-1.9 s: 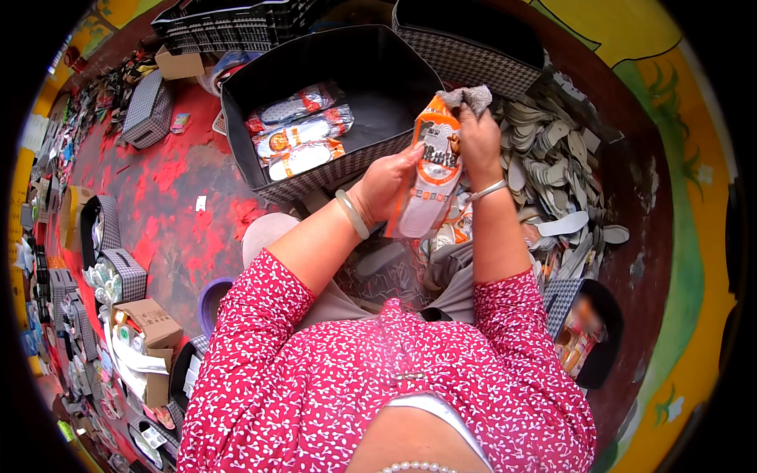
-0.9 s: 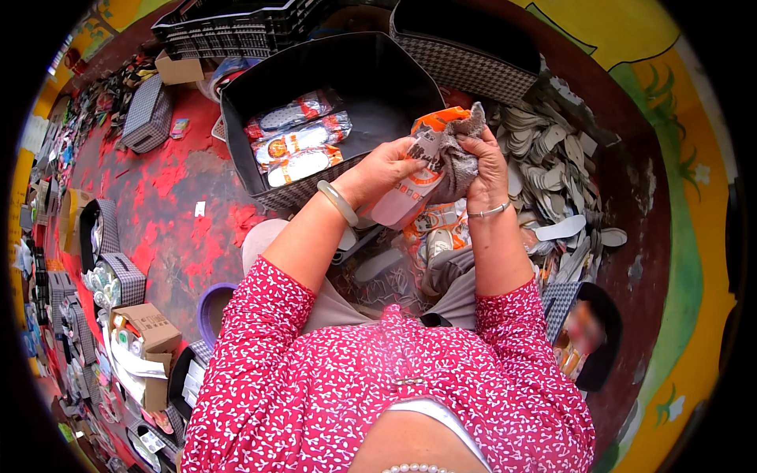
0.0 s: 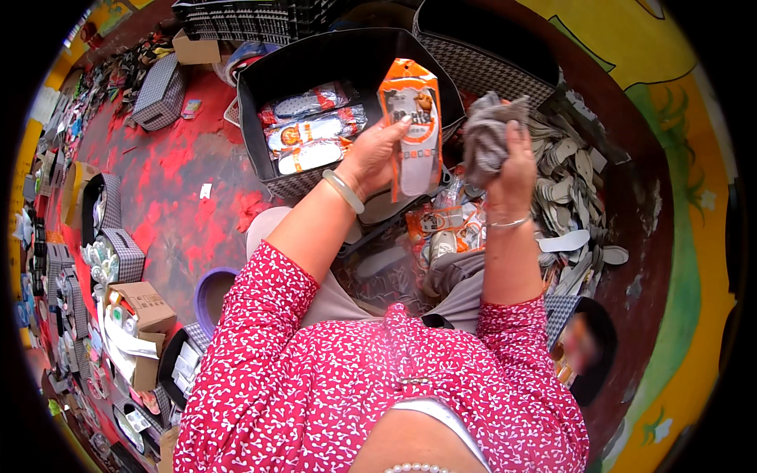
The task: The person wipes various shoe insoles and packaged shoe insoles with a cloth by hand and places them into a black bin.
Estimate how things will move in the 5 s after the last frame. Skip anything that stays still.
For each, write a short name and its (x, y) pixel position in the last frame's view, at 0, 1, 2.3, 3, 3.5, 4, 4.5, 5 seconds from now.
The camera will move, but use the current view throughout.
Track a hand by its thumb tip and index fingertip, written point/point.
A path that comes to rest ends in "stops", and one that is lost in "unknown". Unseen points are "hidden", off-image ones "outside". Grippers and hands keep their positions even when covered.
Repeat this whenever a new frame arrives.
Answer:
grey wiping cloth: (488, 136) (462, 146) (537, 171) (468, 215) (513, 242) (482, 225) (489, 145) (446, 135)
orange packet of insoles: (413, 128) (396, 56) hidden hidden hidden hidden hidden hidden
orange packet of insoles: hidden hidden (468, 213) (434, 229) (493, 203) (447, 123) (408, 135) (447, 204)
left hand: (409, 120)/(423, 116) (366, 101)/(384, 101) (422, 132)/(429, 148) (439, 188)/(434, 196) (444, 192)/(440, 196) (420, 104)/(474, 95) (360, 97)/(435, 98) (429, 137)/(481, 143)
right hand: (507, 123)/(502, 107) (459, 82)/(452, 79) (547, 144)/(546, 155) (452, 230)/(463, 220) (514, 221)/(513, 224) (491, 181)/(478, 188) (513, 159)/(518, 104) (452, 138)/(466, 103)

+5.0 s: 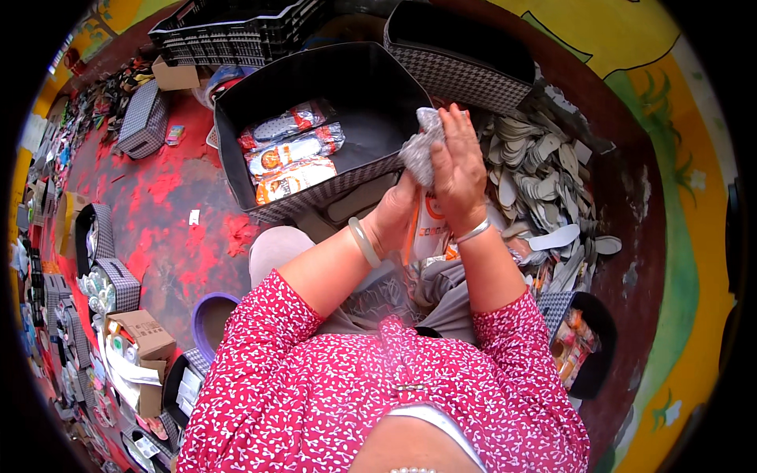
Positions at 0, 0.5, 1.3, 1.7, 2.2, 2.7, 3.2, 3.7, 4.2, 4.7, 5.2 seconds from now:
grey wiping cloth: (421, 148) (371, 198) (412, 163) (363, 190) (455, 139) (417, 169) (441, 150) (456, 144) (438, 146) (469, 150) (408, 187)
orange packet of insoles: (428, 213) (390, 134) (417, 190) (367, 132) (416, 172) (386, 149) (432, 151) (424, 135) (428, 154) (425, 167) (388, 209)
left hand: (406, 151)/(455, 151) (356, 119)/(408, 114) (399, 143)/(435, 139) (343, 115)/(393, 109) (388, 135)/(436, 141) (387, 133)/(365, 124) (431, 162)/(435, 150) (407, 145)/(420, 138) (420, 168)/(428, 148) (418, 182)/(426, 165) (383, 202)/(396, 193)
right hand: (427, 150)/(438, 115) (377, 200)/(373, 159) (419, 154)/(426, 119) (370, 206)/(362, 168) (468, 129)/(457, 124) (424, 151)/(409, 131) (461, 137)/(441, 140) (475, 129)/(459, 125) (446, 142)/(440, 130) (472, 135)/(473, 132) (415, 196)/(409, 158)

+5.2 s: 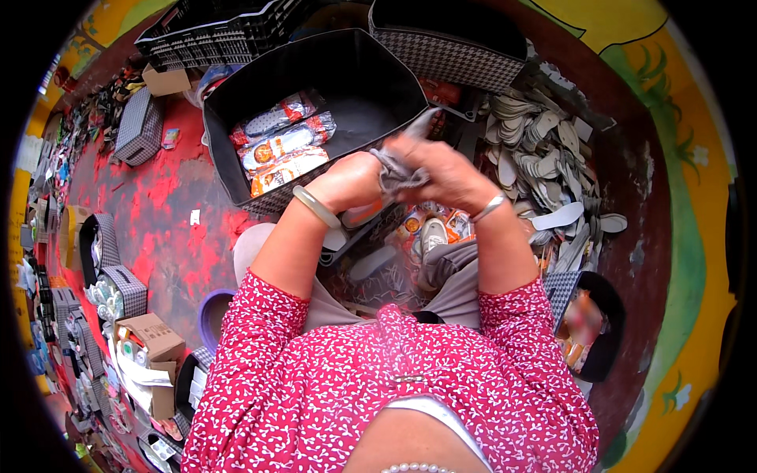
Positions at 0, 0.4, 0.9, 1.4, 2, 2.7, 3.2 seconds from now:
grey wiping cloth: (400, 171) (415, 176) (471, 110) (366, 185) (446, 131) (487, 137) (432, 154)
orange packet of insoles: (381, 195) (373, 195) (386, 124) (363, 110) (360, 96) (397, 111) (378, 67)
left hand: (377, 188)/(390, 179) (372, 184)/(388, 177) (377, 135)/(386, 121) (357, 124)/(372, 118) (351, 106)/(364, 89) (388, 131)/(403, 116) (382, 116)/(384, 94)
right hand: (408, 180)/(399, 140) (427, 188)/(421, 177) (459, 113)/(472, 85) (374, 176)/(355, 147) (458, 116)/(437, 99) (483, 118)/(478, 104) (434, 108)/(428, 99)

